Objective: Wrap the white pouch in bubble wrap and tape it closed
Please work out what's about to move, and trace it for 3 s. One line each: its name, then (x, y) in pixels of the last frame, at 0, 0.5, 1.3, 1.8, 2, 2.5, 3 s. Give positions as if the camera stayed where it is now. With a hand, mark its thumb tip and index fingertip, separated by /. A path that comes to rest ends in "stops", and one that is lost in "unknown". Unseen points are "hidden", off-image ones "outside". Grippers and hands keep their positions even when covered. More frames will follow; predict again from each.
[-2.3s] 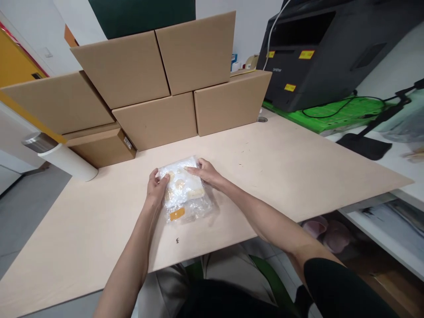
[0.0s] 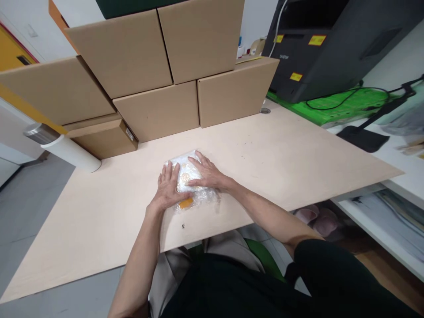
white pouch with yellow circles: (184, 174) (186, 174) (187, 176) (191, 172) (184, 180) (178, 172) (174, 174)
bubble wrap sheet with orange tape: (189, 181) (190, 181) (190, 182) (201, 175) (193, 178) (190, 165) (192, 168)
left hand: (191, 193)/(178, 164) (190, 193)/(178, 165) (171, 189)/(171, 167) (162, 175)/(183, 166) (171, 180)/(185, 166) (166, 176)/(168, 167) (172, 179)/(159, 163)

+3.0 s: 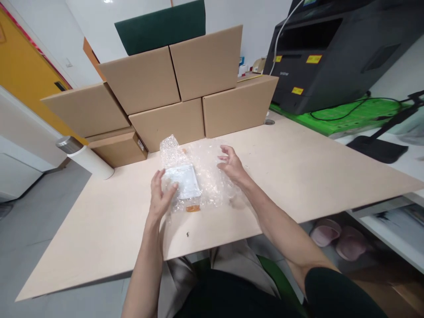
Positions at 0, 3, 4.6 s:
white pouch with yellow circles: (181, 182) (162, 188) (207, 163)
bubble wrap sheet with orange tape: (197, 177) (186, 179) (208, 164)
left hand: (178, 187)/(167, 171) (159, 185)/(155, 171) (215, 171)/(215, 163)
right hand: (218, 166)/(219, 147) (169, 178)/(160, 191) (215, 153)/(215, 166)

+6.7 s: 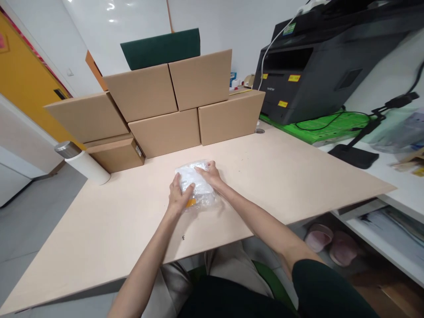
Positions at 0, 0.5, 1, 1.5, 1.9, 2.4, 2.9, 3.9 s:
white pouch with yellow circles: (195, 180) (195, 181) (195, 181) (191, 179) (170, 184) (153, 201) (155, 206) (155, 206)
bubble wrap sheet with orange tape: (198, 186) (198, 186) (198, 184) (195, 182) (182, 178) (177, 195) (167, 200) (182, 194)
right hand: (195, 168)/(205, 165) (200, 165)/(206, 161) (200, 167)/(205, 161) (205, 162)/(204, 166) (202, 165)/(204, 169) (214, 161)/(214, 162) (215, 160)/(217, 162) (218, 162)/(223, 162)

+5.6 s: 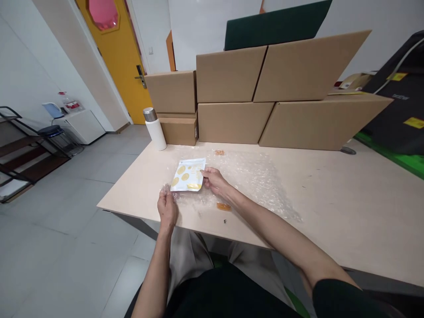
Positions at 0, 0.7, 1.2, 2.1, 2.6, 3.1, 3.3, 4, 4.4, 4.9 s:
white pouch with yellow circles: (188, 175) (178, 173) (176, 177) (211, 176) (250, 168) (249, 176) (249, 174) (250, 177) (250, 179) (247, 171)
bubble wrap sheet with orange tape: hidden (225, 186) (223, 185) (239, 179) (264, 168) (259, 174) (258, 174) (264, 185) (258, 186) (252, 178)
right hand: (197, 171)/(204, 173) (185, 172)/(192, 174) (192, 181)/(188, 179) (223, 180)/(224, 189) (259, 169)/(249, 181) (273, 168)/(273, 173) (256, 164)/(262, 168) (267, 169)/(261, 164) (264, 163)/(260, 158) (259, 160)/(266, 160)

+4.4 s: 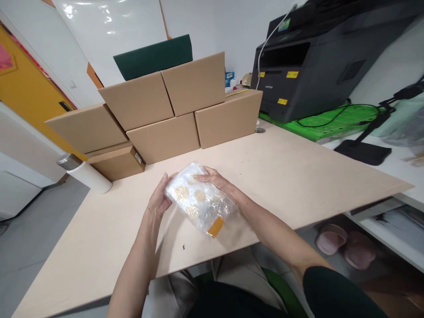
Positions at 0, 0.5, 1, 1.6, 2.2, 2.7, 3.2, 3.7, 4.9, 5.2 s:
white pouch with yellow circles: (195, 193) (197, 183) (198, 184) (198, 182) (201, 185) (199, 182) (198, 182) (199, 182) (182, 192) (171, 191)
bubble wrap sheet with orange tape: (201, 200) (201, 189) (203, 190) (205, 189) (205, 192) (205, 190) (203, 190) (203, 186) (190, 183) (184, 184)
left hand: (172, 176)/(183, 176) (192, 187)/(177, 176) (207, 200)/(205, 184) (206, 198)/(212, 187) unknown
right hand: (195, 177)/(196, 171) (200, 171)/(208, 167) (200, 171)/(213, 161) (202, 171)/(208, 162) (202, 173)/(208, 161) (203, 171)/(208, 161) (205, 169)/(211, 159) (214, 162)/(212, 164) (201, 169)/(202, 178) (200, 178)/(205, 180)

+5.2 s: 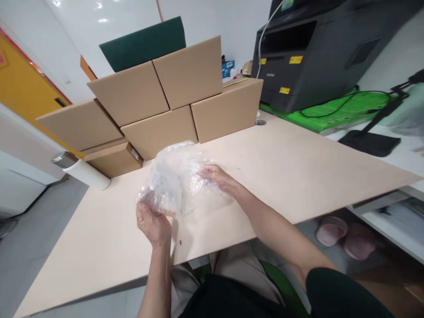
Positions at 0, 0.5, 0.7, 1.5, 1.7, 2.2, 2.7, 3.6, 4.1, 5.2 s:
white pouch with yellow circles: (166, 188) (169, 192) (169, 192) (175, 197) (175, 197) (171, 198) (135, 211) (138, 219) (150, 208) (179, 178)
bubble wrap sheet with orange tape: (180, 180) (187, 178) (187, 176) (185, 194) (184, 194) (184, 194) (184, 194) (183, 196) (180, 192) (190, 176)
left hand: (143, 202)/(147, 193) (167, 211)/(159, 202) (184, 207)/(177, 196) (120, 245)/(113, 235) (128, 235)/(111, 234) (123, 249)/(109, 239) (116, 250)/(105, 245) (120, 236)/(119, 233) (144, 208)/(140, 204) (166, 185)/(165, 178)
right hand: (196, 174)/(201, 176) (204, 173)/(205, 167) (204, 174)/(204, 167) (227, 163)/(228, 157) (199, 181)/(198, 179) (175, 196)/(181, 193) (140, 207)/(145, 207) (150, 216)/(150, 213) (152, 214)/(149, 216) (177, 170)/(177, 185)

